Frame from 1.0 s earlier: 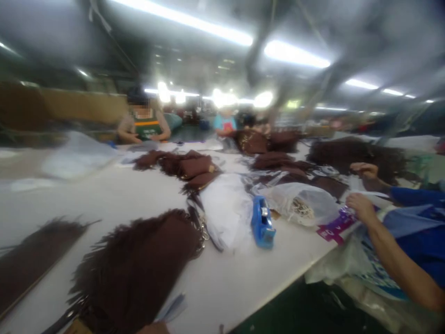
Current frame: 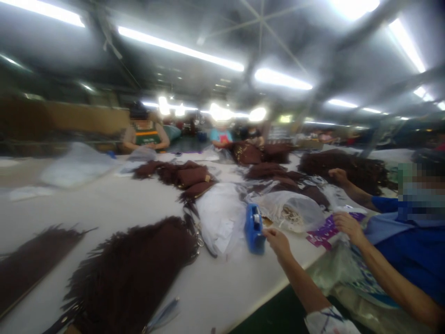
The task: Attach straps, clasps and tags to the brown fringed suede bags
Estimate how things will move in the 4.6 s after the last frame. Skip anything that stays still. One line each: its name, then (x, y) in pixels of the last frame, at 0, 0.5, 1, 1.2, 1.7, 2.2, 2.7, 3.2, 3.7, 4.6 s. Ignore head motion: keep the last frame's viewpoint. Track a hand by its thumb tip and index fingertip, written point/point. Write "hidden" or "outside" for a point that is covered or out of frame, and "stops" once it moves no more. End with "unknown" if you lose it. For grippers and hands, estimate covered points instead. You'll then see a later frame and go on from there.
right hand: (264, 231)/(264, 237) (262, 239)/(262, 243) (234, 269)/(235, 268) outside outside outside outside outside outside outside

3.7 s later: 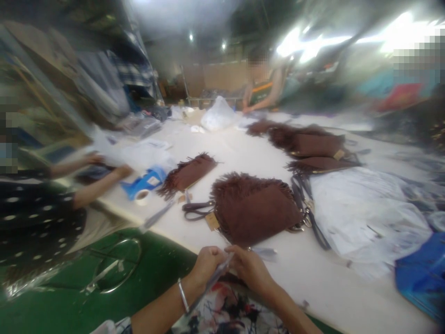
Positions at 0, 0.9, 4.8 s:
plastic-wrapped tassel strap: (214, 280) (212, 288) (196, 269)
right hand: (236, 263)/(226, 254) (237, 264)/(232, 262) (236, 260)/(232, 255)

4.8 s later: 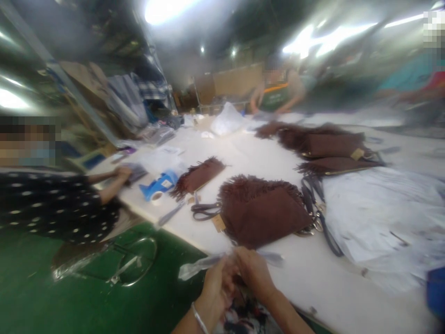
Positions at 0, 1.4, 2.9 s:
brown fringed suede bag: (264, 212) (259, 217) (256, 206)
plastic-wrapped tassel strap: (202, 265) hidden (235, 274)
right hand: (240, 260)/(236, 255) (256, 222)/(262, 218) (252, 244)/(251, 246)

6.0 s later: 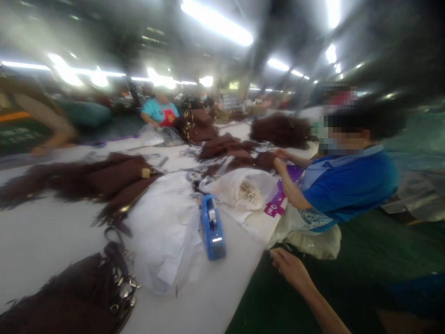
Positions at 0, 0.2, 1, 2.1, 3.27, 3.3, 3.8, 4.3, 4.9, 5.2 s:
brown fringed suede bag: (63, 302) (63, 302) (63, 302) (63, 302) (63, 302) (63, 302) (63, 302) (63, 302) outside outside
small clear plastic strip: hidden hidden hidden (255, 239) (285, 274) (283, 276) hidden hidden outside hidden
right hand: (274, 252)/(271, 258) (265, 259)/(261, 261) (278, 268)/(276, 270) (256, 242)/(258, 236) (293, 279)/(298, 291) unknown

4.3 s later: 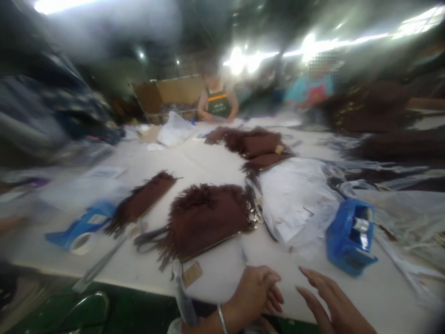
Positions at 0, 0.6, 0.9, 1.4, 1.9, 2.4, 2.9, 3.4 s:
brown fringed suede bag: (209, 223) (206, 219) (204, 217) stops
left hand: (280, 277)/(286, 286) (209, 249)/(211, 235) (201, 237)/(202, 237) (193, 231)/(197, 225) (186, 237)/(196, 231) (185, 240)/(192, 233) (183, 245)/(190, 237) (184, 241)/(186, 243)
right hand: (294, 293)/(289, 272) (247, 260)/(246, 264) (224, 246)/(223, 248) (205, 233)/(203, 235) (205, 237)/(202, 239) (205, 239)/(201, 237) (201, 240)/(198, 242) (202, 242)/(201, 244)

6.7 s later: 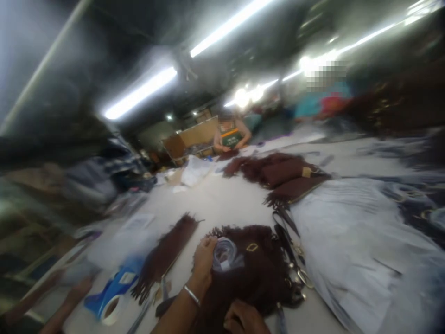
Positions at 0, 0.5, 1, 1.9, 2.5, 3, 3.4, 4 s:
coiled wrapped strap with gold clasp: (225, 255) (202, 297) outside outside outside stops
left hand: (218, 238)/(219, 244) (223, 289)/(223, 283) (214, 320)/(218, 314) (215, 333)/(219, 330) (212, 331)/(222, 331) outside/(220, 333) (218, 326)/(221, 333) (214, 323)/(218, 329)

